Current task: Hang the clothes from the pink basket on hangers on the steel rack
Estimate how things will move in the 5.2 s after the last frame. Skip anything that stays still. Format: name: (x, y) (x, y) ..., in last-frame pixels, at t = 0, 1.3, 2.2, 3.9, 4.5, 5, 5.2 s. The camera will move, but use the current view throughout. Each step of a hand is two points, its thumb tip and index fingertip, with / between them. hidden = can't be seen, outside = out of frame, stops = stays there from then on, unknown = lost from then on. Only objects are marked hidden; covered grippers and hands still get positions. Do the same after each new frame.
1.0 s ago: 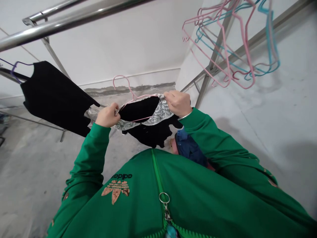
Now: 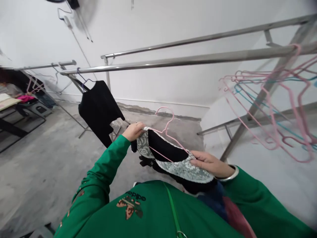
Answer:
black top with white lace collar: (166, 162) (96, 110) (106, 105) stops
pink hanger: (164, 134) (101, 91) hidden hidden (99, 85) stops
blue blouse: (214, 198) (214, 198) (214, 198) (285, 201) (170, 96) (152, 102) (146, 120)
left hand: (144, 129)/(146, 129) (113, 144)/(114, 147) (150, 162)/(155, 166) (251, 160)/(242, 159) (145, 81)/(170, 63) (154, 89)/(153, 81) (153, 93)/(151, 90)

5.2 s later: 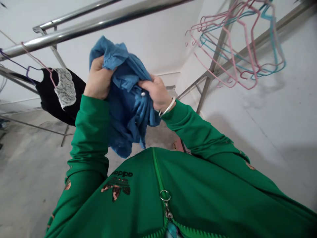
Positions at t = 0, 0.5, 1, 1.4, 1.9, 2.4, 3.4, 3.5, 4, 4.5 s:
blue blouse: (126, 96) (153, 107) (162, 108) (144, 105) (139, 107) (147, 122) (132, 120) (135, 117) (145, 114) (143, 125)
pink hanger: hidden hidden hidden hidden hidden (235, 24) (173, 98) (165, 99) (158, 81) (176, 100)
left hand: (123, 57)/(120, 55) (150, 131)/(149, 126) (121, 102)/(119, 100) (128, 79)/(124, 75) (111, 94)/(113, 83) (125, 105)/(126, 108) (123, 94)/(121, 89) (128, 93)/(126, 87) (120, 105)/(122, 100) (124, 97)/(124, 103)
right hand: (138, 75)/(132, 77) (156, 72)/(145, 82) (184, 92)/(182, 87) (163, 114)/(165, 100) (166, 101)/(161, 96) (189, 75)/(190, 68) (167, 102)/(165, 95) (156, 105)/(157, 94) (161, 93)/(153, 89) (177, 101)/(171, 100)

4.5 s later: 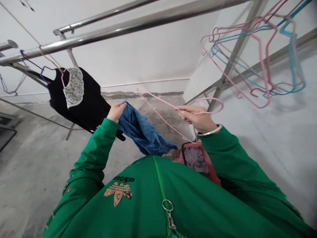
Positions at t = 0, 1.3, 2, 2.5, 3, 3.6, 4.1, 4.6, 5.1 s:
blue blouse: (143, 132) (139, 127) (139, 128) (140, 123) (144, 125) (150, 127) (144, 127) (134, 129) (139, 132)
pink hanger: (177, 112) (153, 98) (137, 109) (128, 104) (125, 107) (137, 110) (134, 104) (150, 98) (143, 109)
left hand: (128, 102)/(126, 108) (130, 103)/(130, 105) (117, 112)/(119, 113) (111, 107)/(111, 110) (109, 109)/(110, 112) (120, 114)/(123, 113) (120, 110)/(121, 110) (131, 105)/(131, 107) (124, 115)/(125, 117)
right hand: (179, 113)/(173, 110) (152, 122)/(152, 117) (185, 103)/(183, 100) (184, 100)/(183, 100) (196, 92)/(190, 96) (204, 98)/(197, 97) (189, 104)/(190, 100) (144, 132)/(148, 134) unknown

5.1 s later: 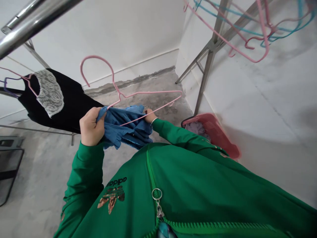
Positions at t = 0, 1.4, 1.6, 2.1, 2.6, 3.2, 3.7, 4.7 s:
blue blouse: (126, 126) (140, 117) (139, 116) (138, 113) (124, 110) (129, 116) (147, 123) (79, 114)
pink hanger: (121, 100) (142, 96) (144, 93) (141, 89) (120, 74) (127, 85) (119, 86) (49, 84)
left hand: (104, 113)/(106, 114) (104, 115)/(105, 118) (116, 117)/(114, 121) (115, 99)/(114, 102) (91, 91)/(91, 94) (91, 98)/(92, 99) (94, 104)/(94, 98) (103, 140)/(107, 138)

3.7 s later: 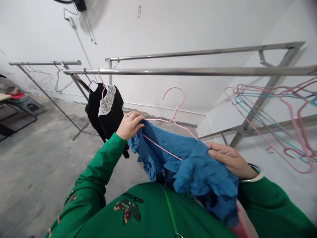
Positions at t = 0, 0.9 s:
blue blouse: (183, 165) (119, 121)
pink hanger: (172, 124) (117, 94)
left hand: (143, 124)/(143, 119) (121, 153)/(124, 153)
right hand: (204, 151)/(202, 153) (120, 105)/(121, 109)

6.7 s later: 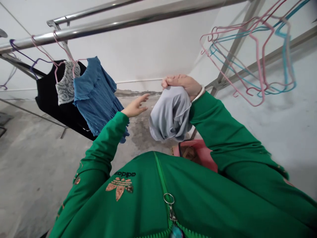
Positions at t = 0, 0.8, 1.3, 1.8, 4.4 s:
light grey garment: (171, 114) (158, 123) (143, 111) (143, 113) (128, 114)
pink hanger: (239, 61) (239, 61) (239, 61) (239, 61) (185, 119)
left hand: (148, 108)/(150, 94) (135, 99)/(129, 101) (110, 86)/(104, 91) (108, 103)/(105, 101) (120, 84)/(121, 90)
right hand: (163, 79)/(165, 87) (173, 97)/(173, 94) (177, 96)/(172, 96) (192, 85)/(188, 75) (189, 114)/(187, 113)

